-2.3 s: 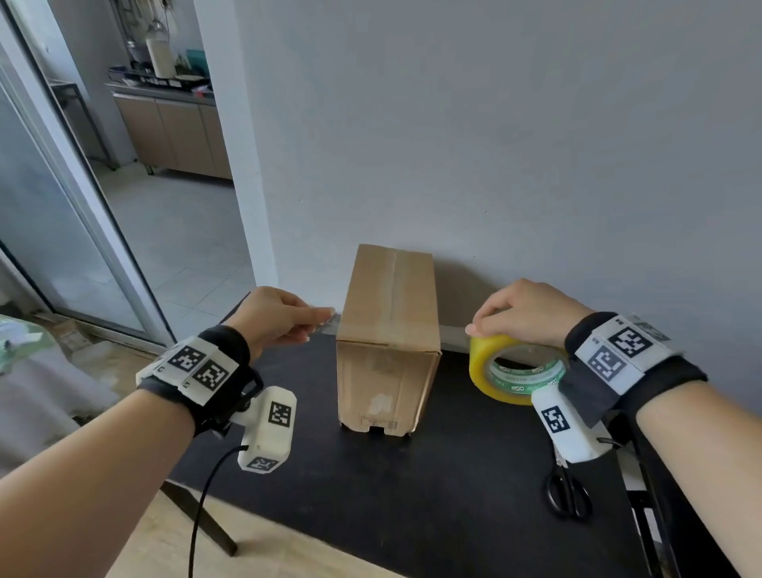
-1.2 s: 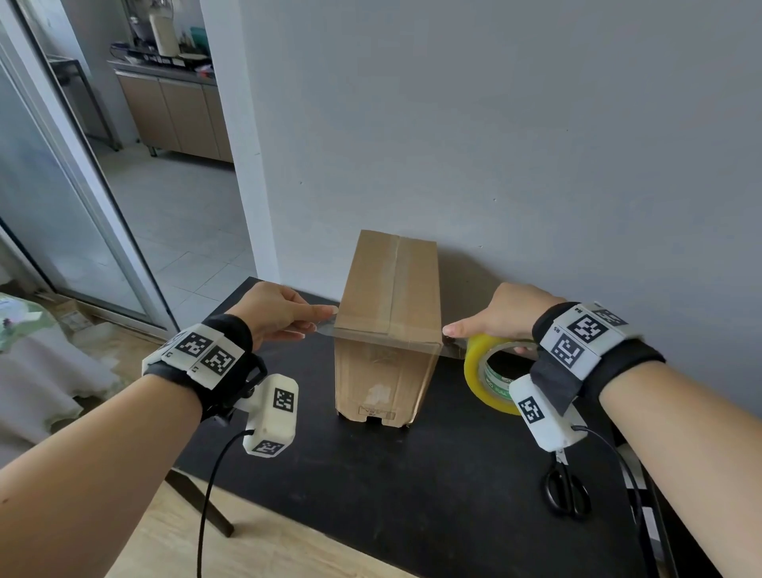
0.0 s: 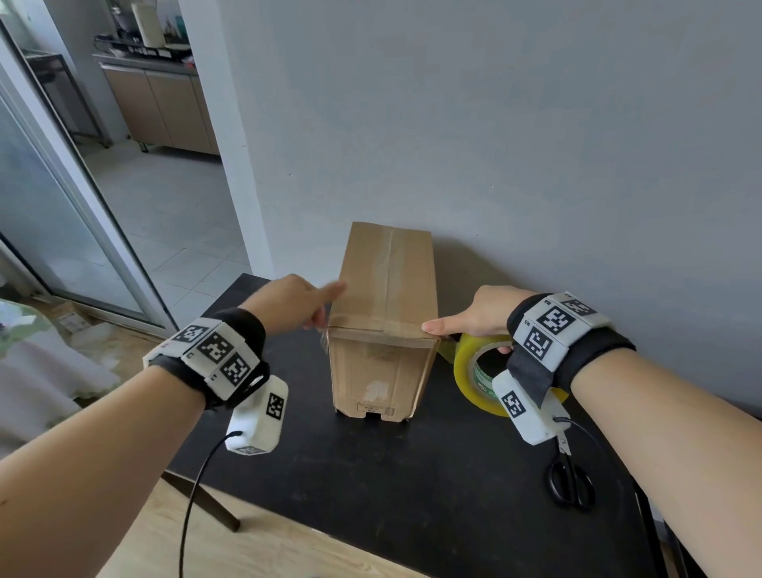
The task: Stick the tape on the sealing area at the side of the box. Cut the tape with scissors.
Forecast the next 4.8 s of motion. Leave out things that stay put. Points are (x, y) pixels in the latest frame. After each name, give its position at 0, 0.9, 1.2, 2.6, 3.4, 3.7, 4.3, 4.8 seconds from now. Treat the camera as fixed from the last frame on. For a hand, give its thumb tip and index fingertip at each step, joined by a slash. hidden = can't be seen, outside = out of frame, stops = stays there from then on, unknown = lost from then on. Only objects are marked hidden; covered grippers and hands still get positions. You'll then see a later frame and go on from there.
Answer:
yellow roll of clear tape: (495, 373) (492, 376) (488, 384) (475, 380) (477, 381) (496, 368) (517, 339) (510, 324)
left hand: (346, 281)/(316, 325) (429, 326)/(374, 328) (438, 332)/(379, 327) (457, 340)/(428, 327) (458, 333)/(428, 329) (461, 337)/(427, 328) (505, 321)/(479, 304) (500, 315)/(478, 309)
right hand: (418, 329)/(481, 333) (447, 324)/(486, 351) (453, 335)/(489, 357) (461, 319)/(465, 351) (500, 400)/(502, 362) (523, 378)/(519, 341) (529, 328)/(513, 285) (559, 319)/(549, 278)

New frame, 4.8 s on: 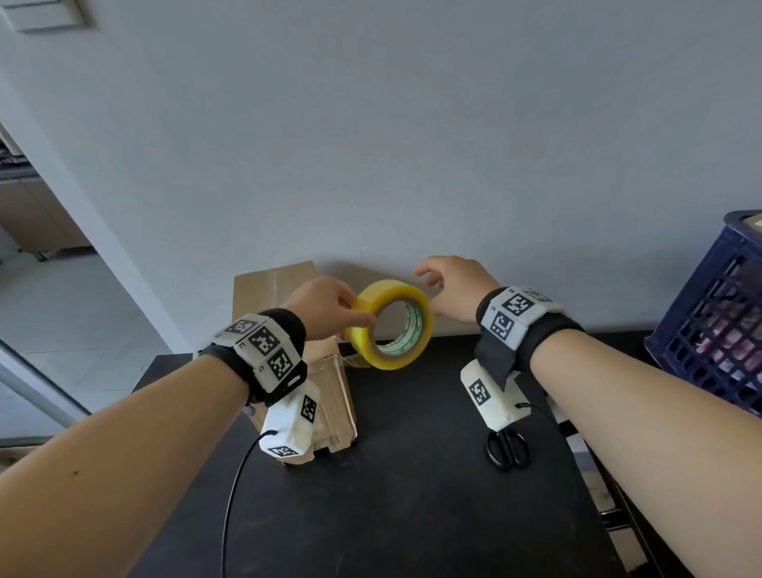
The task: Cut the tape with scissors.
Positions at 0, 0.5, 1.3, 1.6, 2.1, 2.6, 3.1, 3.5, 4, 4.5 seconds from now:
yellow roll of clear tape: (391, 324) (390, 318) (386, 317) (384, 316) (384, 317) (381, 316) (381, 318) (380, 318) (388, 313) (455, 365)
black-handled scissors: (505, 442) (491, 418) (478, 411) (470, 397) (438, 406) (404, 382) (401, 377) (401, 375) (460, 371) (509, 396)
left hand: (378, 319)/(361, 320) (376, 311)/(360, 313) (369, 311)/(357, 310) (367, 309)/(353, 309) (369, 309)/(352, 310) (366, 309)/(350, 310) (366, 309)/(348, 309) (365, 309)/(348, 312) (375, 302)/(361, 311) (441, 347)/(432, 354)
right hand: (430, 306)/(416, 272) (491, 399)/(499, 406) (487, 432)/(480, 415) (450, 407)/(474, 419) (421, 408)/(437, 429) (377, 368)/(398, 400) (375, 372)/(396, 397) (376, 375)/(396, 397) (431, 378)/(454, 390) (517, 401)/(509, 403)

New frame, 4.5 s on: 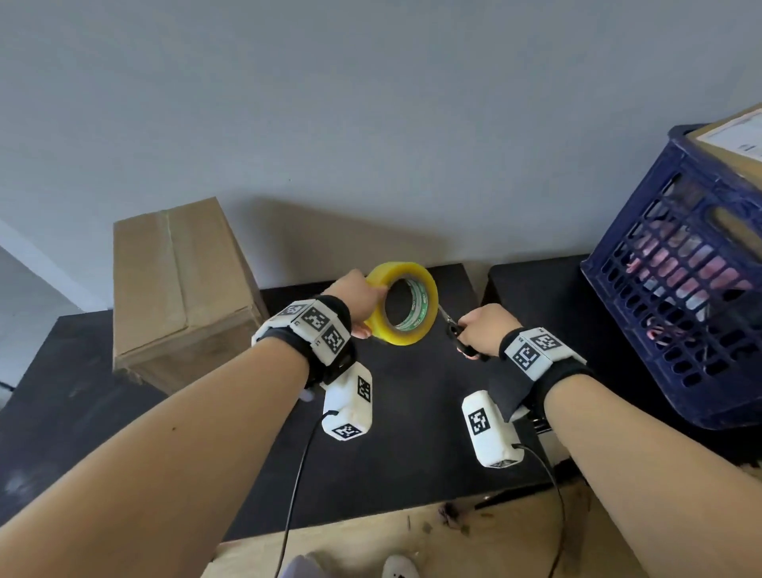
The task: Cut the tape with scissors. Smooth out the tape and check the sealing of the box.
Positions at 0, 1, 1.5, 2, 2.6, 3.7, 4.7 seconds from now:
yellow roll of clear tape: (400, 304) (396, 354) stops
black-handled scissors: (455, 329) (440, 369) stops
left hand: (385, 286)/(375, 294) (369, 312)/(378, 311) (161, 250)/(164, 247) (171, 340)/(162, 289) (173, 328)/(167, 295) (120, 392)/(168, 301) (139, 370)/(174, 293)
right hand: (462, 334)/(454, 337) (414, 306)/(408, 318) (277, 271)/(259, 265) (184, 328)/(192, 303) (225, 298)/(226, 251) (230, 332)/(199, 289) (230, 334)/(204, 287)

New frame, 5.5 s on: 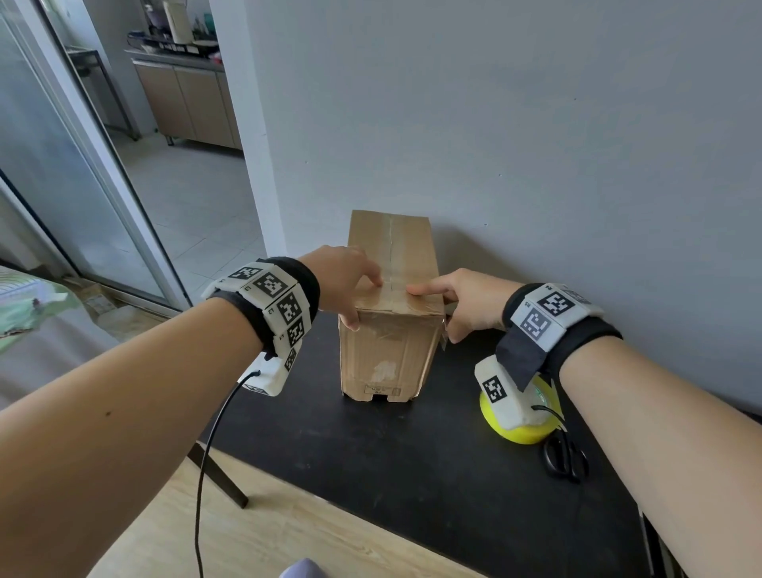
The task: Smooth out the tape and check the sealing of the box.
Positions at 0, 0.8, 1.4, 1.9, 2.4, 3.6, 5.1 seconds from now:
brown cardboard box: (389, 305) (389, 305) (389, 305) (389, 305) (394, 304) (403, 325) (367, 255)
left hand: (359, 330)/(379, 284) (363, 330)/(381, 286) (362, 328)/(382, 283) (338, 319)/(378, 280) (352, 327)/(354, 313) (404, 296)/(369, 246) (317, 188)/(317, 223)
right hand: (449, 341)/(404, 291) (440, 342)/(409, 292) (425, 334)/(415, 292) (450, 319)/(415, 287) (423, 325)/(455, 347) (447, 294)/(438, 295) (434, 258)/(426, 238)

